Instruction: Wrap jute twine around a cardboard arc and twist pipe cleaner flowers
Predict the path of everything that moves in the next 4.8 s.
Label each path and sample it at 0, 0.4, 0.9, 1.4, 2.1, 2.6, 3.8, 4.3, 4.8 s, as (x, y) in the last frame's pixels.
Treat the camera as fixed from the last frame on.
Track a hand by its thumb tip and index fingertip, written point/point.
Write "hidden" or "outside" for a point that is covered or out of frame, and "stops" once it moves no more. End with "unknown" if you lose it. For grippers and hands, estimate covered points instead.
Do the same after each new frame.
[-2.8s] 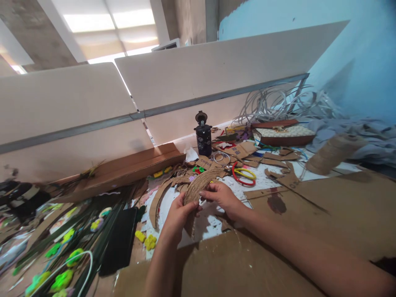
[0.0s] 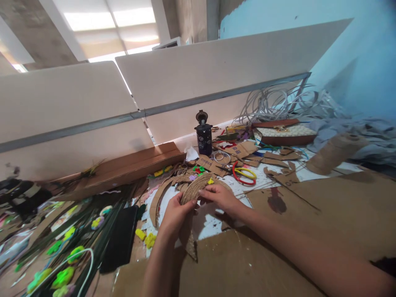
twine-wrapped cardboard arc: (190, 192) (181, 195) (176, 196) (176, 196) (175, 196) (177, 196) (180, 191) stops
left hand: (200, 200)/(195, 196) (190, 204)/(186, 200) (186, 204)/(182, 199) (186, 202)/(181, 197) (185, 203)/(181, 198) (186, 204)/(183, 199) (191, 192)/(184, 189) stops
right hand: (199, 193)/(201, 201) (205, 218)/(194, 217) (207, 214)/(199, 208) (212, 213)/(207, 206) (210, 224)/(202, 215) (214, 213)/(208, 208) (214, 185)/(208, 177) (217, 181)/(214, 166) (225, 171)/(226, 154)

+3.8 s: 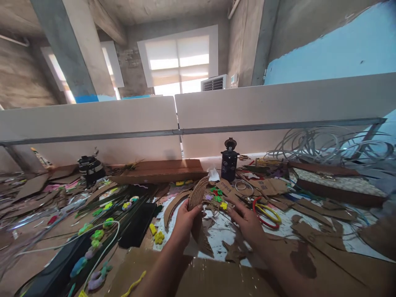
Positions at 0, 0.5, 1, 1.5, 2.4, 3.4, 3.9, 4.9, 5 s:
right hand: (229, 207)/(225, 199) (232, 205)/(233, 191) (243, 198)/(249, 182) (251, 188)/(263, 172) (200, 166)/(207, 144) (187, 225)/(176, 197) (182, 188)/(161, 171) (236, 194)/(237, 173) (235, 198)/(236, 177)

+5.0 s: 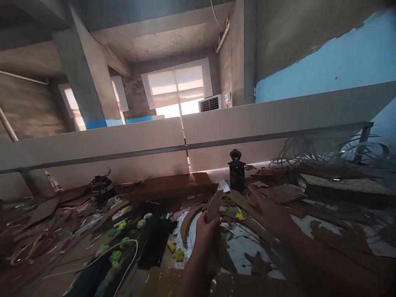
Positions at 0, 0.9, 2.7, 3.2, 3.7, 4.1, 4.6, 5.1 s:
twine-wrapped cardboard arc: (213, 211) (211, 210) (223, 216) (223, 219) (222, 220) stops
left hand: (222, 218)/(218, 214) (220, 216)/(216, 212) (234, 222)/(230, 219) (234, 224)/(230, 222) (233, 224)/(229, 220) stops
right hand: (250, 206)/(248, 185) (211, 205)/(201, 193) unknown

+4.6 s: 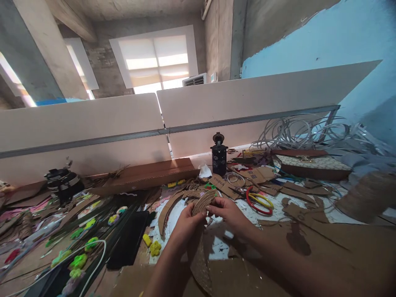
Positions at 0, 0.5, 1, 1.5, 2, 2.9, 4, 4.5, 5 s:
twine-wrapped cardboard arc: (198, 211) (198, 212) (198, 214) (198, 214) (198, 216) (197, 219) (203, 203) stops
right hand: (206, 208)/(205, 209) (208, 208)/(209, 210) (206, 210)/(205, 211) (206, 210)/(206, 212) (206, 209)/(205, 212) (211, 200)/(212, 197) (207, 209)/(211, 215) (207, 208)/(210, 214) unknown

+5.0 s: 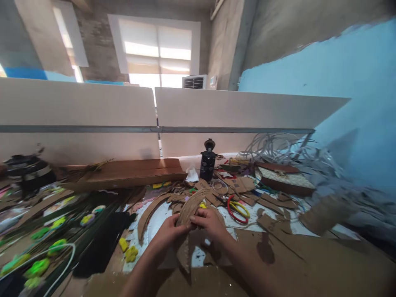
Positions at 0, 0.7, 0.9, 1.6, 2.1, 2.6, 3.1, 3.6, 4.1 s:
twine-wrapped cardboard arc: (186, 214) (178, 203) (181, 206) (186, 215) (179, 211) (196, 229) (196, 224) (198, 226) (199, 226)
red and yellow scissors: (235, 208) (233, 205) (239, 203) (220, 218) (215, 242) (219, 235) (237, 234) (239, 235) (240, 235)
left hand: (196, 225)/(196, 221) (185, 212)/(185, 211) (188, 215)/(187, 213) (195, 227)/(194, 213) (186, 216)/(184, 208) (202, 242)/(200, 222) (204, 225)/(202, 220) (210, 227)/(207, 224) (215, 230)/(209, 228)

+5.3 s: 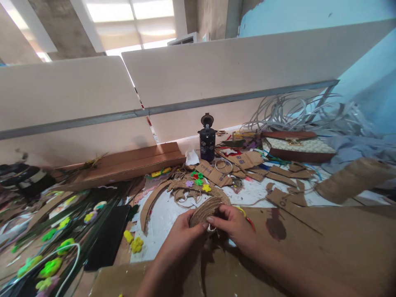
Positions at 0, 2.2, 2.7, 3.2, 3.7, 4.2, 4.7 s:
twine-wrapped cardboard arc: (199, 219) (176, 230) (177, 230) (178, 233) (182, 233) (187, 235) (187, 235)
red and yellow scissors: hidden hidden (231, 214) (216, 221) (215, 217) stops
left hand: (216, 222)/(215, 217) (186, 204)/(181, 208) (186, 204)/(182, 208) (187, 206)/(184, 209) (189, 207)/(187, 212) (197, 210)/(195, 213) (196, 211)/(196, 213)

